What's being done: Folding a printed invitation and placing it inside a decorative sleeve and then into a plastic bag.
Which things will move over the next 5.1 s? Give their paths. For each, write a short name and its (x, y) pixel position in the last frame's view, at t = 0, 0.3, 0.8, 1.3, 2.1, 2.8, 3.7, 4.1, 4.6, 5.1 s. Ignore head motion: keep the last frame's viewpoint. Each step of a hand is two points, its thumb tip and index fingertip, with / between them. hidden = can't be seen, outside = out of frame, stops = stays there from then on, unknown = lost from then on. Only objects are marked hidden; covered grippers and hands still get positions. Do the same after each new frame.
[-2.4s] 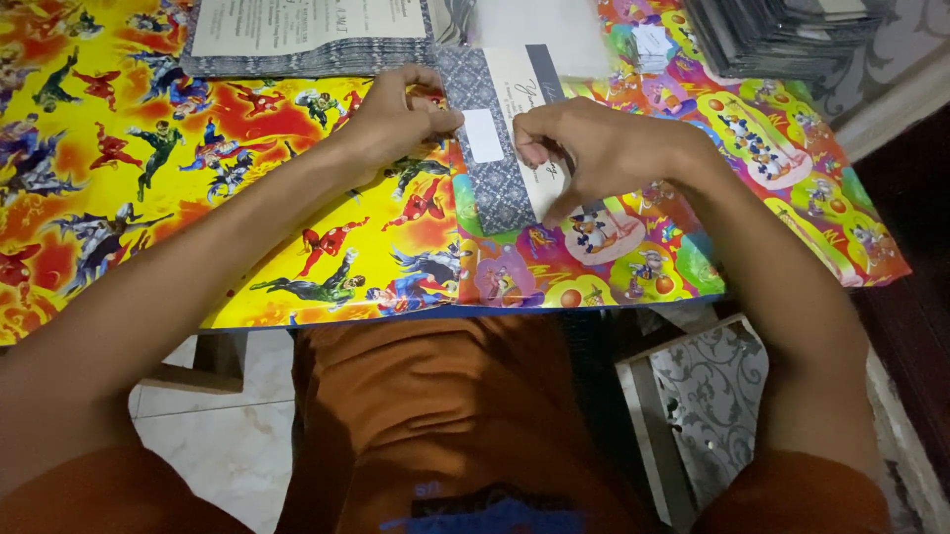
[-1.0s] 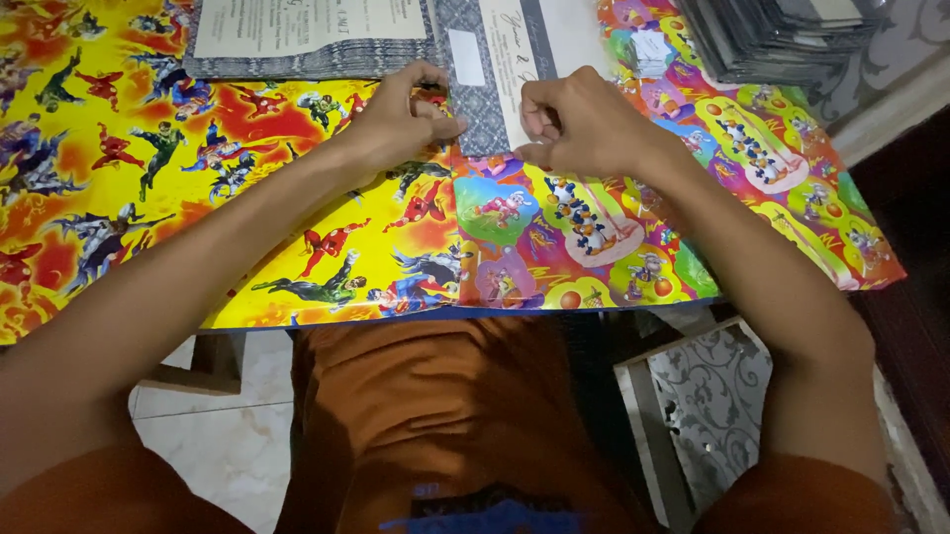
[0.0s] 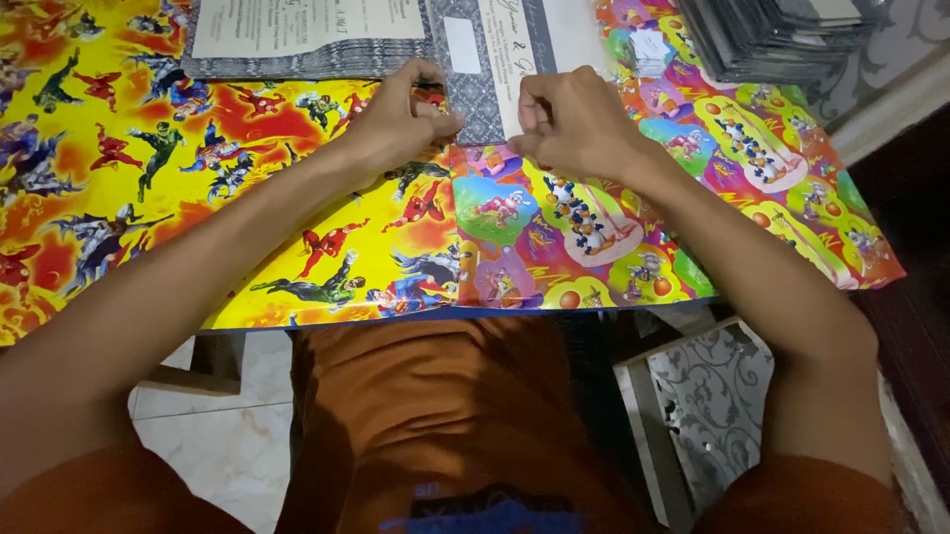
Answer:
clear plastic bag: (497, 47) (498, 49) (503, 55) (508, 55) (511, 57) (505, 61) (492, 61) (489, 57) stops
left hand: (462, 119)/(447, 83) (470, 132)/(450, 82) (468, 131)/(447, 75) (466, 130)/(447, 69) (467, 126)/(450, 68) (464, 127)/(445, 72) (458, 114)/(434, 58) (457, 121)/(420, 47) (468, 171)/(433, 49) (490, 164)/(450, 50)
right hand: (511, 145)/(533, 135) (511, 145)/(532, 141) (561, 92)/(582, 98) (560, 124)/(580, 128) (566, 114)/(587, 120) (562, 103)/(574, 117) (553, 97)/(556, 78) (557, 115)/(556, 81) (559, 134)/(558, 81) (562, 78)/(556, 60)

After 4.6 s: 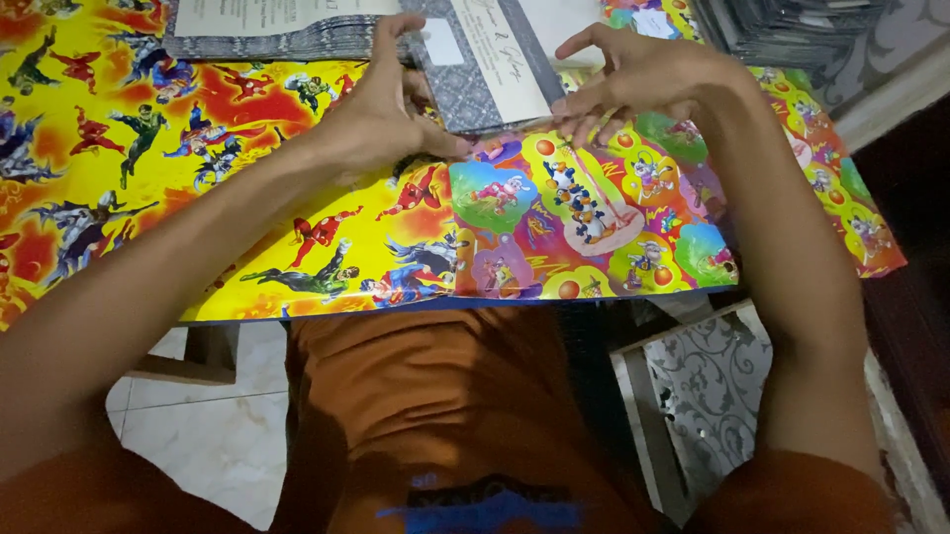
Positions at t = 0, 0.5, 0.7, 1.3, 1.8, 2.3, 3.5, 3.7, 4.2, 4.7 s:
navy and cream folded invitation: (479, 44) (482, 37) (499, 35) (442, 168) stops
clear plastic bag: (479, 50) (482, 43) (498, 41) (448, 173) (445, 180) stops
small white paper tag: hidden hidden hidden hidden hidden (647, 26) (652, 22) (620, 44) (503, 124) (542, 133)
left hand: (464, 157)/(427, 26) (487, 149)/(446, 27) (475, 92)/(433, 0) (461, 128)/(462, 99) (450, 126)/(442, 101) (450, 126)/(445, 102) (453, 137)/(449, 108) (452, 138)/(448, 112) (451, 139)/(448, 109) (496, 169)/(500, 149)
right hand: (559, 118)/(558, 63) (562, 59)/(556, 40) (578, 34)/(573, 12) (523, 131)/(499, 111) (544, 123)/(541, 70) (654, 7)/(650, 9) (671, 18)/(671, 21) (664, 4)/(665, 10) (511, 121)/(515, 117) (546, 131)/(559, 136)

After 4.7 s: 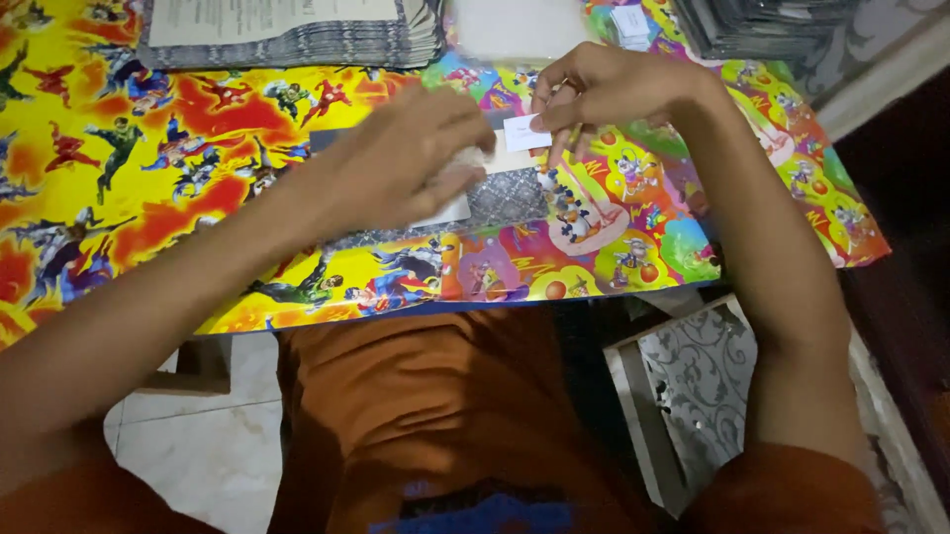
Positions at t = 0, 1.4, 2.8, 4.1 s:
navy and cream folded invitation: (427, 178) (410, 201) stops
clear plastic bag: (435, 184) (417, 205) stops
small white paper tag: (527, 132) (517, 132) (502, 115) (514, 123)
right hand: (530, 130)/(544, 134) (522, 127)/(532, 133) (503, 104)/(515, 116) (517, 116)/(521, 122)

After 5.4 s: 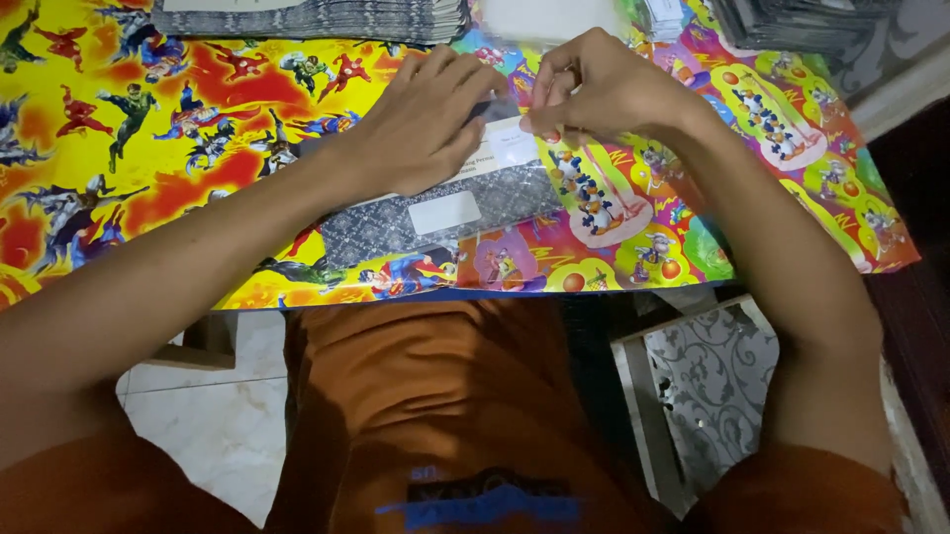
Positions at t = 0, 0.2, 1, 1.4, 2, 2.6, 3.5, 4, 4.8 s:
navy and cream folded invitation: (426, 184) (426, 185) (427, 186) (425, 185) (442, 201) (447, 170) (447, 165) (447, 156) (447, 157)
clear plastic bag: (433, 190) (434, 191) (434, 192) (432, 191) (448, 204) (453, 172) (453, 166) (453, 157) (453, 158)
small white paper tag: (512, 144) (511, 145) (498, 154) (492, 155) (495, 148) (482, 97) (475, 95) (469, 76) (469, 81)
left hand: (480, 124)/(500, 100) (482, 127)/(497, 106) (484, 127)/(498, 106) (488, 135)/(494, 98) (476, 99)/(471, 73) (461, 45)/(458, 18) (443, 32)/(442, 19) (422, 22)/(413, 8) (416, 19)/(408, 1)
right hand: (521, 129)/(539, 126) (520, 134)/(539, 127) (515, 155)/(549, 134) (533, 138)/(554, 107) (535, 90)/(542, 60) (534, 55)/(534, 23) (525, 88)/(523, 73) (539, 44)/(533, 56) (553, 89)/(542, 52)

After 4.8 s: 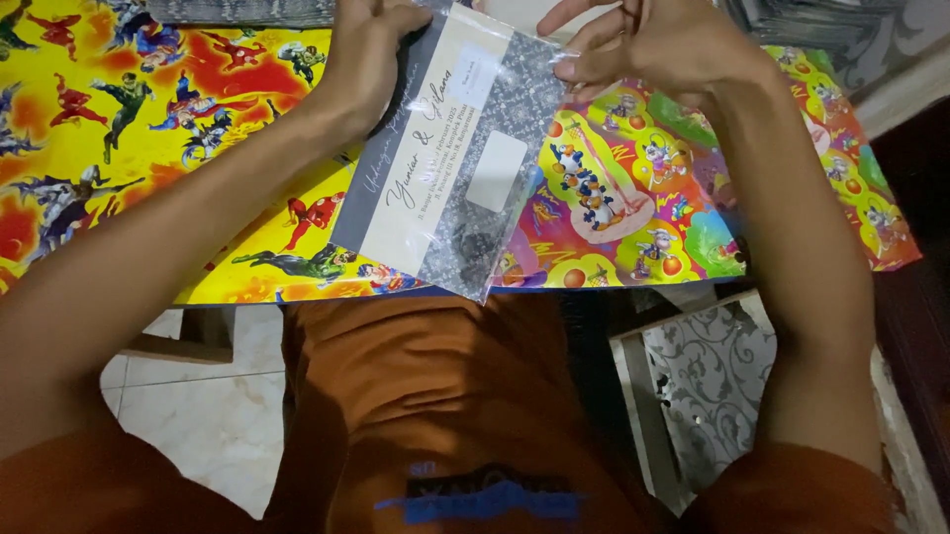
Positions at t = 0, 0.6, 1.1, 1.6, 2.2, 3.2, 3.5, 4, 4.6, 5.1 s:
navy and cream folded invitation: (450, 150) (458, 132) (484, 41) (485, 18) (482, 21) (476, 8) (493, 12) (506, 16) (494, 9) (487, 5)
clear plastic bag: (456, 151) (462, 135) (488, 44) (489, 21) (486, 24) (482, 13) (494, 19) (507, 22) (497, 15) (492, 11)
small white paper tag: (472, 73) (481, 125) (499, 121) (515, 81) (510, 91) (425, 11) (422, 30) (416, 51) (404, 50) (404, 48)
left hand: (419, 9)/outside outside (434, 6)/outside (444, 27)/outside (458, 59)/(437, 18) outside outside (413, 12)/(399, 10) (403, 0)/outside (410, 13)/outside
right hand: (558, 81)/(547, 44) (556, 53)/(552, 28) outside (549, 24)/outside (537, 53)/(542, 33) unknown

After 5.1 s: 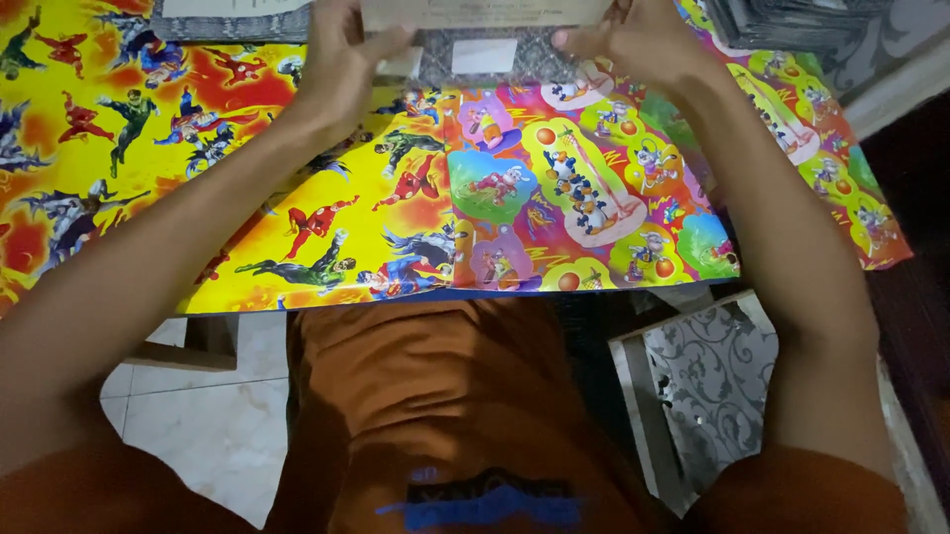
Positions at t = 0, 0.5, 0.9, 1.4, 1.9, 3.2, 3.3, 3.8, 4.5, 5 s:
navy and cream folded invitation: (478, 18) (479, 14) (478, 32) (468, 27) (475, 24) (481, 24) (481, 23) (473, 30) (470, 42) (450, 37)
clear plastic bag: (482, 24) (484, 19) (482, 35) (474, 30) (479, 27) (485, 28) (485, 27) (478, 33) (475, 47) (456, 41)
small white paper tag: (398, 61) (398, 55) (397, 86) (384, 73) (394, 74) (406, 71) (405, 77) (396, 93) (376, 105) (365, 106)
left hand: (403, 27)/outside (377, 15)/outside (365, 9)/outside (381, 9)/outside (398, 50)/(391, 3) (419, 44)/(396, 39) (420, 36)/(403, 27) (399, 13)/outside outside outside/(302, 8)
right hand: (557, 41)/outside (567, 20)/outside (552, 37)/outside (555, 39)/(591, 23) (559, 47)/(560, 16) (558, 31)/outside (559, 28)/outside (559, 12)/outside outside (567, 1)/outside

